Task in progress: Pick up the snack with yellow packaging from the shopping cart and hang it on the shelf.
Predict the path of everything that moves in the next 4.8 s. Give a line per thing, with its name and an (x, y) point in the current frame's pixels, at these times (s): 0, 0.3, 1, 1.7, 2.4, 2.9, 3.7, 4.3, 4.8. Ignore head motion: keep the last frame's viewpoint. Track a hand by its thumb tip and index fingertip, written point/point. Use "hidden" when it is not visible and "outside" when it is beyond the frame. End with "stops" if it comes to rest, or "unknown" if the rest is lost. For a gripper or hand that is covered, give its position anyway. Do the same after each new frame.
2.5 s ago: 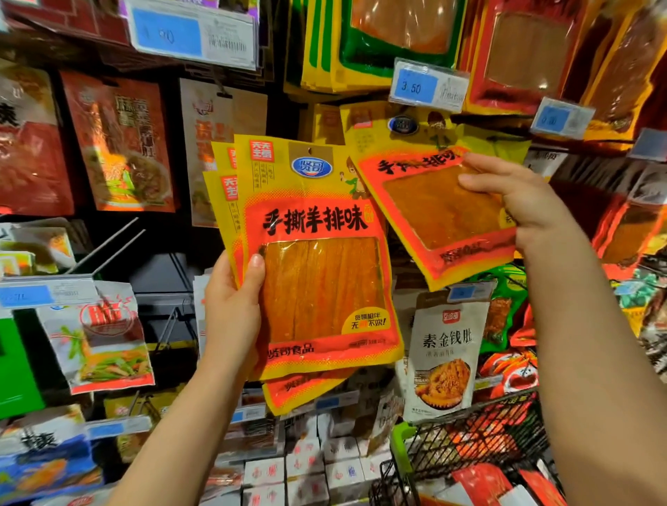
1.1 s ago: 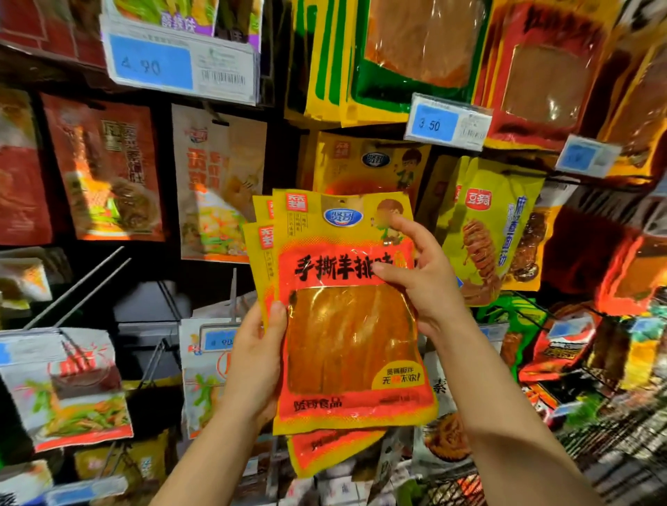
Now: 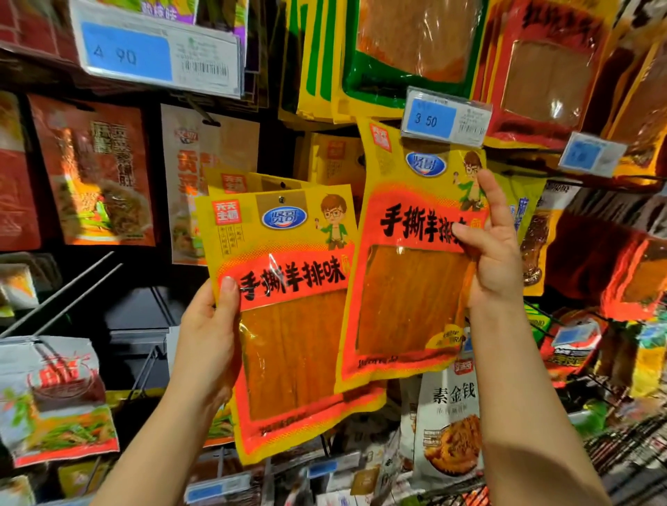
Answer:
yellow snack packet: (413, 256) (405, 243) (368, 225) (336, 187) (336, 187) (336, 187) hidden hidden hidden
yellow snack packet: (292, 318) (283, 322) (256, 326) (342, 333) (424, 254) (438, 252) (378, 218) (341, 198) (341, 198)
yellow snack packet: (255, 184) (242, 185) (185, 184) (264, 187) (279, 299) (282, 303) (270, 296) (403, 269) (411, 247)
left hand: (231, 274)/(253, 271) (224, 277)/(247, 272) (187, 287)/(211, 282) (281, 288)/(290, 281) (227, 287)/(249, 282) (228, 291)/(249, 282) (217, 289)/(238, 275) (327, 289)/(331, 261) (332, 295)/(333, 259)
right hand: (445, 230)/(475, 173) (437, 225)/(461, 173) (391, 213)/(407, 175) (360, 305)/(374, 245) (445, 232)/(466, 171) (449, 212)/(452, 155) (384, 217)/(413, 183) (431, 255)/(460, 196) (440, 217)/(465, 165)

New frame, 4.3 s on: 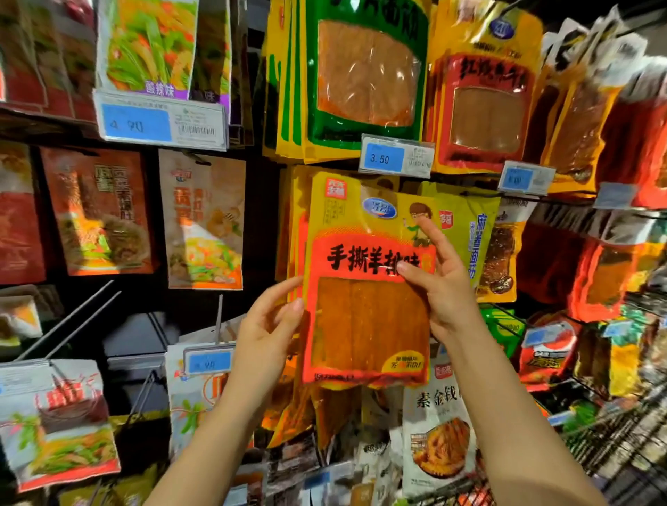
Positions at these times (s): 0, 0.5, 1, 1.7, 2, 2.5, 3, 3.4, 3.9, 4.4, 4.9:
yellow snack packet: (370, 282) (378, 263) (391, 259) (382, 274) (385, 264) (385, 264) (353, 251) (330, 234) (339, 235) hidden hidden
left hand: (303, 301)/(307, 278) (308, 306)/(309, 276) (341, 290)/(324, 240) (340, 220)/(329, 180) (342, 211)/(321, 174) (347, 214)/(325, 177) (319, 224)/(298, 184) (273, 349)/(263, 303) (316, 379)/(320, 339) outside outside
right hand: (393, 269)/(414, 218) (400, 236)/(419, 192) (407, 214)/(425, 181) (399, 227)/(410, 192) (401, 218)/(417, 187) (403, 221)/(418, 193) (373, 226)/(387, 206) (326, 241)/(356, 237) (371, 290)/(380, 270) outside outside

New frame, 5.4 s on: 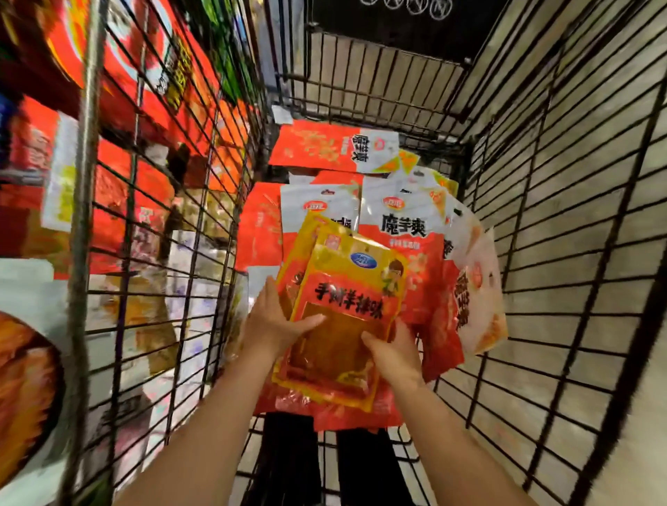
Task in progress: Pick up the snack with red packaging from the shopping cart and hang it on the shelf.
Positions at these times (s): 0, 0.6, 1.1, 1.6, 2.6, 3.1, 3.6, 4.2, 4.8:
yellow snack packet: (342, 318) (290, 327) (308, 316) (303, 315) (235, 328) outside hidden hidden hidden
red and white snack packet: (365, 412) (365, 412) (365, 412) (376, 345) (364, 354) outside hidden hidden hidden
left hand: (325, 314)/(273, 279) (283, 325)/(251, 316) (311, 333)/(269, 310) (296, 330)/(254, 295) (279, 345)/(245, 299) outside/(92, 475) unknown
right hand: (363, 334)/(381, 315) (318, 342)/(339, 309) (320, 338)/(359, 307) (376, 346)/(403, 332) (376, 371)/(411, 288) outside/(340, 344) unknown

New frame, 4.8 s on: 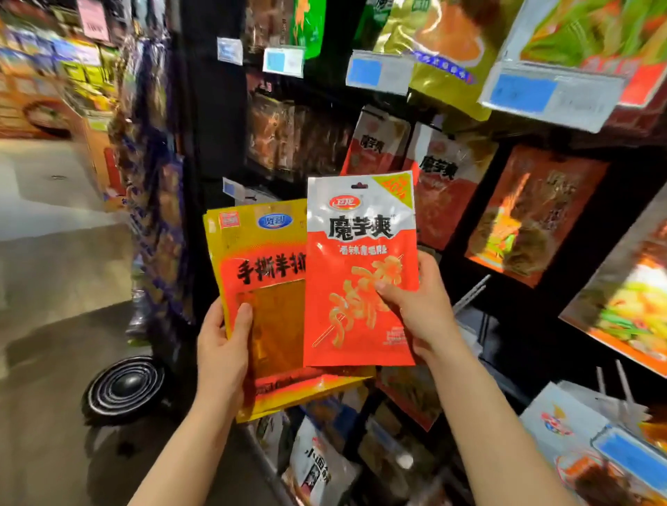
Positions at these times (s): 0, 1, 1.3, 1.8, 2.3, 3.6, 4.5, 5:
yellow snack packet: (273, 308) (214, 197) (217, 194) (188, 193) (237, 195) outside outside hidden
red and white snack packet: (361, 269) (290, 146) (300, 143) (313, 148) (305, 134) hidden hidden hidden
left hand: (245, 302)/(249, 293) (186, 190)/(190, 186) (191, 187)/(197, 183) (157, 188)/(161, 183) (211, 188)/(219, 184) outside outside outside
right hand: (373, 284)/(395, 255) (296, 150)/(317, 121) (302, 144)/(318, 120) (306, 175)/(307, 166) (307, 158)/(316, 154) unknown

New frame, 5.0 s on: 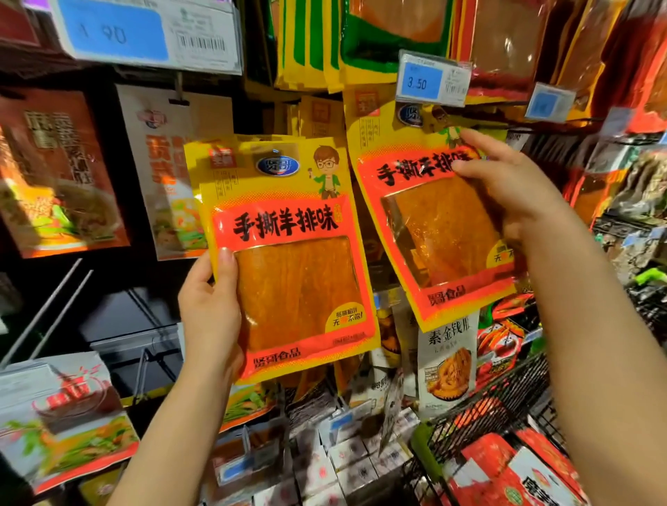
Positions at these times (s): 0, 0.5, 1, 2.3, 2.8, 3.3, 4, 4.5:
yellow snack packet: (436, 207) (421, 203) (436, 204) (444, 211) (429, 212) (437, 204) (448, 203) (361, 193)
yellow snack packet: (287, 259) (287, 258) (293, 249) (313, 261) (315, 274) (326, 286) (315, 265) (255, 294)
left hand: (222, 245)/(243, 245) (220, 244)/(242, 241) (229, 238)/(251, 241) (242, 249)/(267, 247) (250, 269)/(276, 270) (261, 284)/(288, 286) (248, 265)/(279, 258) (186, 296)/(206, 288)
right hand: (451, 165)/(457, 130) (436, 169)/(453, 131) (453, 160)/(457, 129) (458, 163)/(429, 136) (453, 172)/(426, 135) (463, 161)/(435, 126) (456, 151)/(429, 130) (357, 182)/(374, 176)

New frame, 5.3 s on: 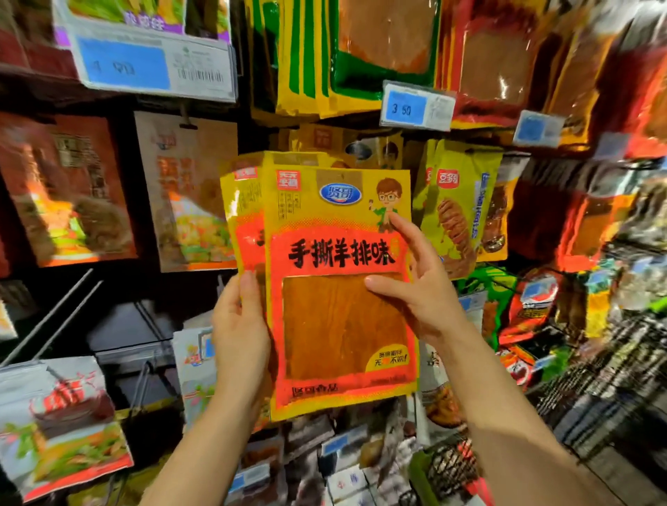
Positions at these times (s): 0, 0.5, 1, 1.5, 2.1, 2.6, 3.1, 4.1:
yellow snack packet: (339, 290) (397, 243) (413, 253) (411, 232) (401, 232) (350, 210) (347, 141) (347, 141)
yellow snack packet: (245, 224) (269, 268) (275, 269) (269, 268) (266, 271) (215, 274) (338, 267) (395, 225)
left hand: (243, 271)/(270, 285) (200, 265)/(226, 284) (208, 264)/(245, 289) (201, 267)/(231, 288) (201, 271)/(230, 295) (143, 285)/(184, 303) (275, 265)/(293, 285) (282, 312)/(272, 290)
right hand: (368, 286)/(386, 218) (419, 233)/(434, 176) (435, 241)/(449, 176) (433, 221)/(441, 169) (413, 219)/(424, 173) (355, 213)/(385, 195) (365, 265)/(384, 204) (418, 242)/(437, 185)

